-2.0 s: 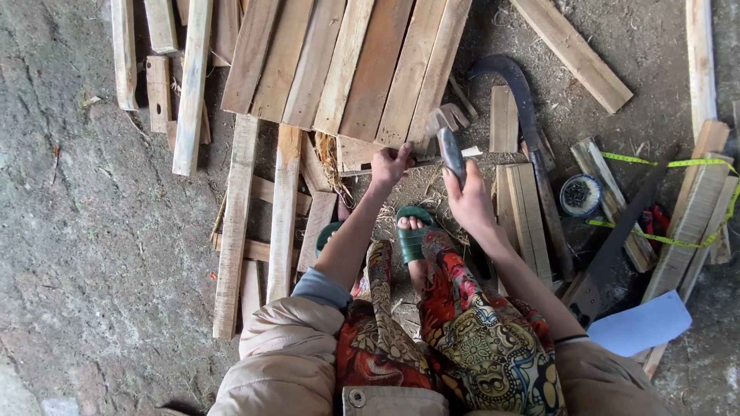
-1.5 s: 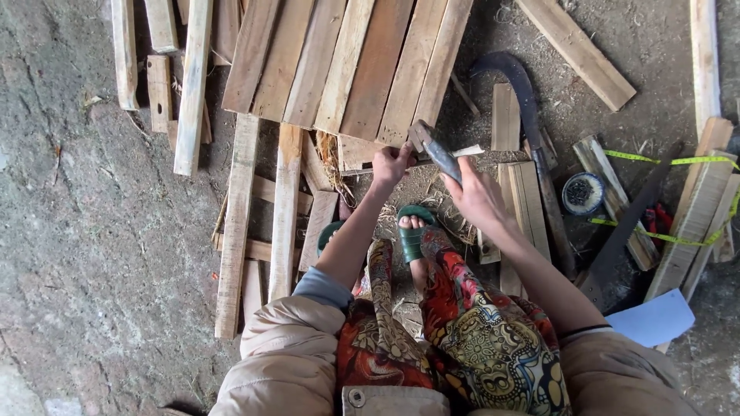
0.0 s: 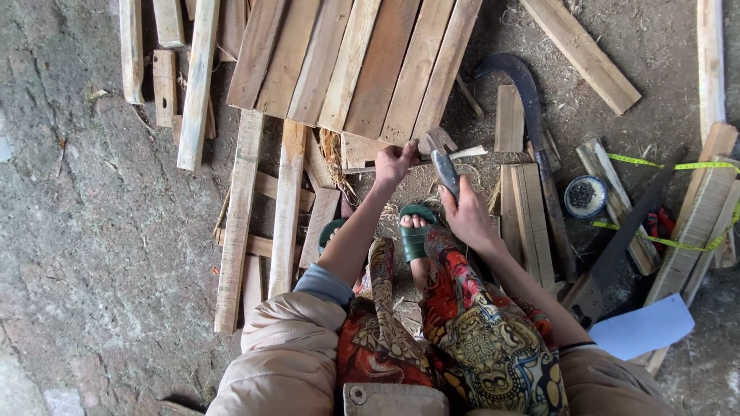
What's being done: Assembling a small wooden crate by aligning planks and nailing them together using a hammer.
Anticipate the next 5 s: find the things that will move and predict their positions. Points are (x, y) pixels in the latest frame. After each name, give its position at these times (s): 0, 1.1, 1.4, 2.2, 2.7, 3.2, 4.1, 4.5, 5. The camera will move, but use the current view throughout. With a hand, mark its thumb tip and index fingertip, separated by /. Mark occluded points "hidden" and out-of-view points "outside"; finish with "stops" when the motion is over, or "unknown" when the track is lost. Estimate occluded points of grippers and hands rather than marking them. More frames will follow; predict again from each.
claw hammer: (444, 169) (483, 175) (494, 233) (486, 240) (486, 240) (486, 240) (486, 240) (486, 240) hidden
bunch of side-by-side wooden planks: (353, 55) (352, 54) (354, 52) (357, 16) (359, 21) (352, 25) (318, 85) (320, 83) (316, 75)
long narrow plank with nail holes: (450, 58) (451, 59) (453, 55) (456, 21) (459, 20) (454, 23) (410, 91) (414, 86) (401, 96)
left hand: (412, 143)/(409, 158) (414, 146)/(411, 159) (411, 149)/(408, 160) (276, 128)/(279, 143) (283, 102)/(289, 106) (275, 93)/(294, 98) (196, 160)/(214, 167) (194, 155)/(211, 173) (183, 170)/(219, 183)
right hand: (436, 189)/(448, 185) (471, 198)/(483, 202) (489, 248)/(502, 247) (440, 80)/(446, 90) (447, 73)/(450, 77) (444, 70)/(449, 74) (352, 179)/(362, 182) (444, 64)/(450, 62) (439, 18)/(448, 37)

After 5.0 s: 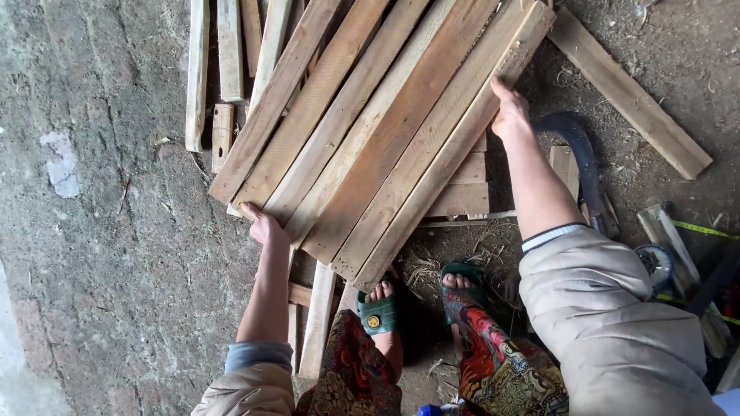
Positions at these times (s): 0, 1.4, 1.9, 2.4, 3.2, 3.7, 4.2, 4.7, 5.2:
bunch of side-by-side wooden planks: (372, 121) (318, 158) (294, 160) (275, 164) (262, 188) (278, 178) (288, 154) (291, 160) (276, 165)
long narrow plank with nail holes: (453, 144) (399, 181) (378, 181) (357, 165) (356, 169) (352, 176) (355, 161) (357, 172) (350, 177)
small wooden crate: (462, 185) (462, 185) (462, 185) (462, 185) (426, 173) (421, 182) (423, 174) (430, 179) (457, 201)
left hand: (241, 203)/(270, 216) (187, 238)/(213, 252) (171, 241)/(193, 261) (181, 261)/(200, 260) (325, 263)/(318, 242) (320, 267)/(315, 243) (320, 264)/(310, 230) stops
right hand: (496, 74)/(501, 89) (423, 128)/(441, 127) (396, 124)/(408, 126) (361, 106)/(381, 107) (449, 178)/(479, 157) (448, 198)/(466, 182) (413, 223)/(406, 180) (427, 211)/(407, 189) (461, 231)/(435, 216)

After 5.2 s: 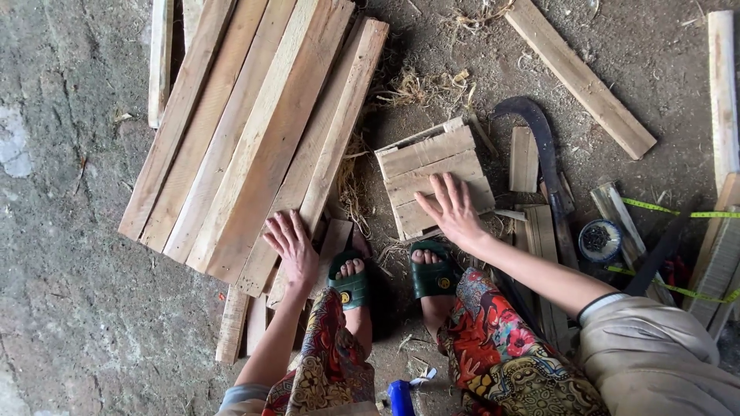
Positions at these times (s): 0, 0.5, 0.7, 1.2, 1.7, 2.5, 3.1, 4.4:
bunch of side-by-side wooden planks: (257, 136) (250, 144) (241, 149) (192, 237) stops
long narrow plank with nail holes: (330, 156) (333, 170) (334, 165) (322, 179) (334, 169) (299, 173) (310, 161) (236, 166)
small wooden crate: (435, 179) (434, 180) (433, 181) (419, 174) (427, 166) stops
left hand: (302, 247)/(291, 212) (303, 246)/(301, 213) (303, 245)/(300, 212) (296, 280)/(279, 262) (273, 282)/(280, 279) (219, 276)/(223, 277) (218, 282)/(218, 276) (189, 353)/(165, 342)
right hand: (439, 209)/(414, 193) (441, 210)/(414, 195) (441, 212)/(415, 196) (436, 209)/(406, 189) (437, 217)/(416, 188) (438, 217)/(418, 187) (424, 215)/(411, 183) (379, 151)/(356, 142)

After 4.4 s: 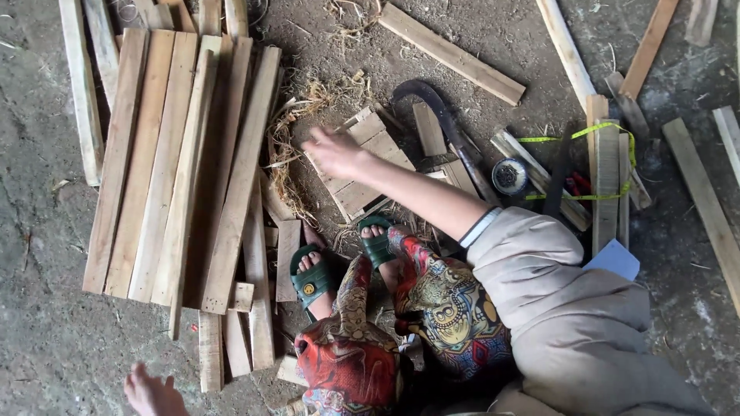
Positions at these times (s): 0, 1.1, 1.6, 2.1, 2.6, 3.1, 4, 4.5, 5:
bunch of side-by-side wooden planks: (179, 171) (194, 149) (202, 139) (202, 136) (191, 125) (211, 134) stops
long narrow plank with nail holes: (192, 191) (192, 191) (215, 178) (220, 166) (218, 146) (275, 115) stops
short flat wooden plank: (451, 53) (451, 53) (451, 53) (451, 53) (451, 53) (451, 53) (482, 62) (474, 65) (481, 54)
left hand: (163, 378)/(136, 370) (275, 204)/(247, 174) (276, 187)/(250, 163) (267, 177)/(246, 152) (245, 165)/(231, 140) (324, 197)/(310, 180) (290, 239)/(285, 225) (282, 255)/(278, 245) (285, 255)/(280, 243)
right hand: (330, 152)/(308, 147) (389, 206)/(367, 166) (391, 212)/(363, 168) (393, 212)/(366, 170) (396, 213)/(370, 172) (407, 160)/(421, 140) (519, 116)/(532, 89) (510, 126)/(528, 96) (488, 128)/(509, 108)

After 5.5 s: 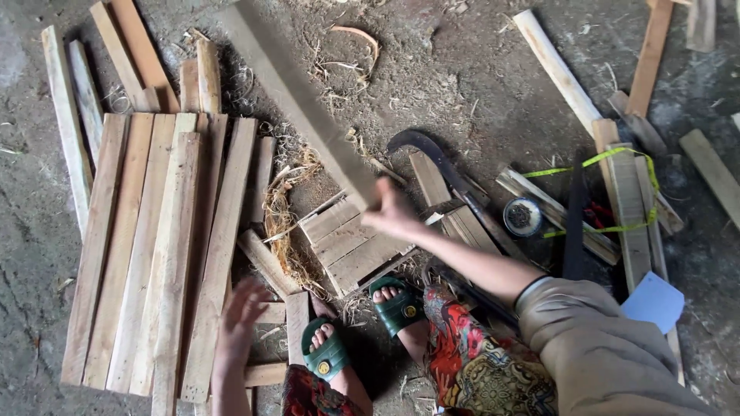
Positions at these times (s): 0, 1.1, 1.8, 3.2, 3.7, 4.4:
short flat wooden plank: (303, 106) (221, 267) (239, 262) (327, 217) (344, 200) (490, 196)
left hand: (257, 300)/(249, 276) (205, 278)/(196, 276) (215, 264)/(200, 235) (259, 284)/(255, 279) (276, 268)/(270, 264) (261, 365)/(263, 350)
right hand: (368, 217)/(375, 187) (299, 256)/(289, 205) (267, 275)/(251, 232) (457, 224)/(459, 209) (412, 229)/(409, 223) (507, 243)/(503, 234)

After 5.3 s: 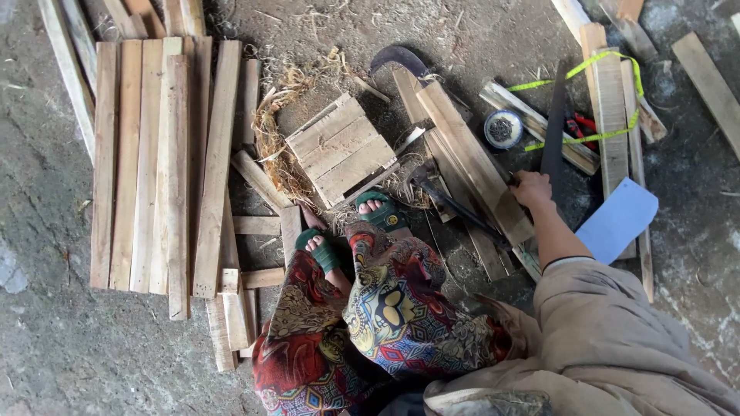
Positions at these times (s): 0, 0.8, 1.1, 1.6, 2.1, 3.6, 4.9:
short flat wooden plank: (474, 162) (465, 158) (446, 152) (377, 146) (260, 137) (262, 171) (260, 174)
left hand: (264, 352)/(267, 333) (308, 334)/(311, 315) (250, 316)/(250, 301) unknown
right hand: (510, 184)/(516, 175) (474, 191)/(497, 174) (476, 176)/(480, 162) unknown

